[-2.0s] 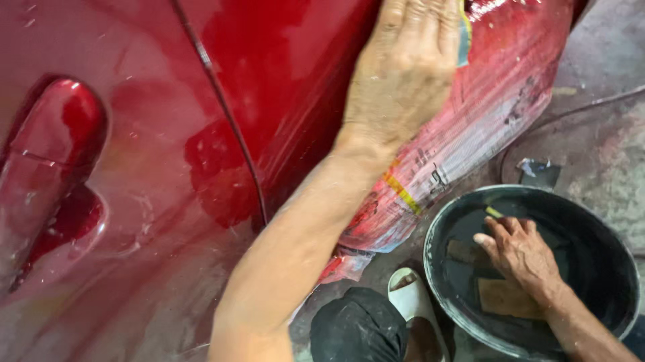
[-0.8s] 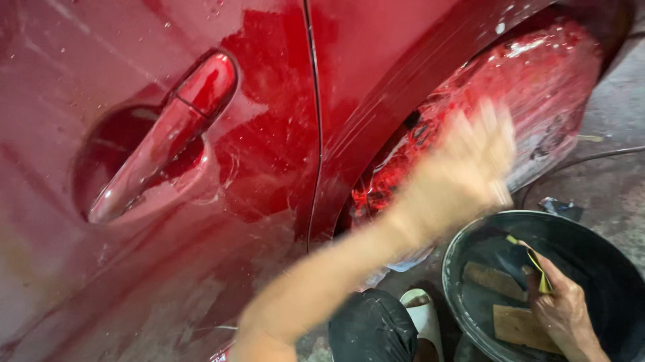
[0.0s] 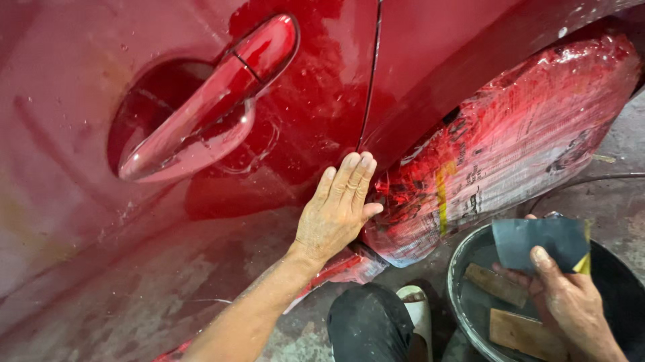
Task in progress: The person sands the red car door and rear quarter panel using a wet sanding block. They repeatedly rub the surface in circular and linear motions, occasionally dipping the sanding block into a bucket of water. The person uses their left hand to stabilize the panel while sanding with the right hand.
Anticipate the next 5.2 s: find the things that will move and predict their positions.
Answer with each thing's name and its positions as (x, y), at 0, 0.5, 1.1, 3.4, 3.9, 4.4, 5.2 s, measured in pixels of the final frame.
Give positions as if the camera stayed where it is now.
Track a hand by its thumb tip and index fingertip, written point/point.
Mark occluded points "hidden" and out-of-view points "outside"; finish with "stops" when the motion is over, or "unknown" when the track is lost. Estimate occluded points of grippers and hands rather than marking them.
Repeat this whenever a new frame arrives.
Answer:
folded gray sandpaper with yellow backing: (541, 244) (521, 225) (493, 236) (445, 116) (503, 57) (581, 3) (404, 125)
left hand: (380, 207)/(369, 162) (357, 242)/(351, 205) (367, 227)/(370, 186) outside outside outside outside
right hand: (538, 252)/(538, 222) (523, 231)/(513, 217) (492, 246)/(486, 228) (441, 149)/(463, 102) (458, 96)/(516, 51) (517, 24)/outside (395, 118)/(442, 68)

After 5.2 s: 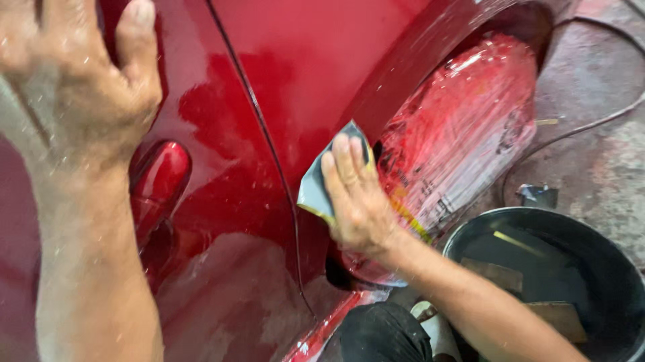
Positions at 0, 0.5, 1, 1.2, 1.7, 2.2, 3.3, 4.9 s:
folded gray sandpaper with yellow backing: (333, 176) (369, 90) (416, 28) (407, 25) (382, 53) (389, 47) outside outside
left hand: (121, 47)/(86, 8) (119, 44)/outside (121, 48)/outside (121, 48)/outside (127, 41)/outside (137, 15)/outside (150, 9)/outside unknown
right hand: (324, 170)/(345, 119) (366, 100)/(390, 41) (405, 60)/(419, 9) (397, 53)/(417, 5) (389, 65)/(404, 3) (385, 55)/outside outside (242, 44)/outside

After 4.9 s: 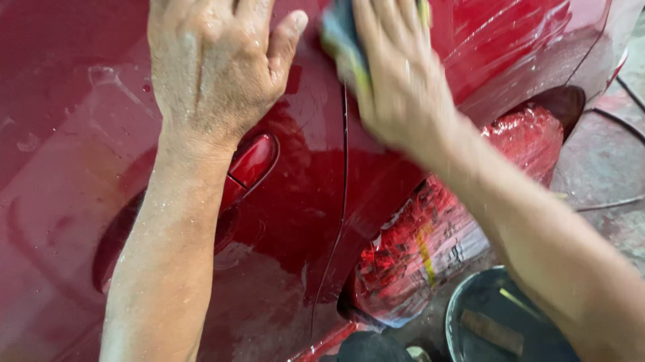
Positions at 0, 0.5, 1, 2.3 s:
folded gray sandpaper with yellow backing: (353, 32) outside (502, 36) (548, 39)
right hand: (343, 68)/(357, 7) (361, 55)/outside (467, 59)/(494, 12) (520, 53)/(548, 23)

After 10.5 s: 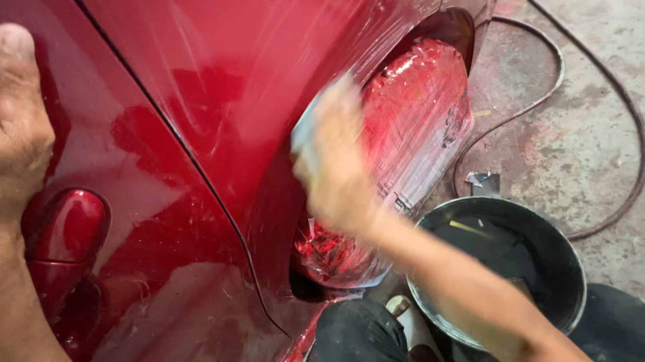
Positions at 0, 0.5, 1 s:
folded gray sandpaper with yellow backing: (316, 123) (319, 82) (364, 0)
right hand: (348, 107)/(361, 56) (327, 92)/(332, 40) (361, 41)/(358, 9)

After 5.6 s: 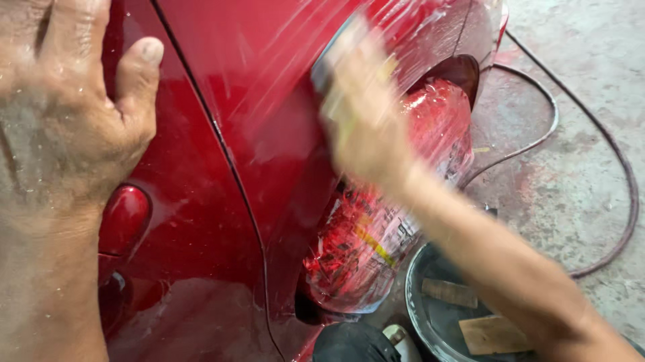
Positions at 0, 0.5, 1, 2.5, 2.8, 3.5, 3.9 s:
folded gray sandpaper with yellow backing: (345, 60) (453, 78) (454, 288) (506, 43) (477, 216) (458, 247) (446, 255)
left hand: (172, 104)/(80, 11) (236, 98)/outside (389, 100)/(346, 18) (350, 23)/outside unknown
right hand: (354, 82)/(353, 48) (440, 90)/(426, 93) (437, 279)/(433, 270) outside/(503, 11) (485, 190)/(467, 187) (452, 229)/(439, 231) (435, 236)/(429, 238)

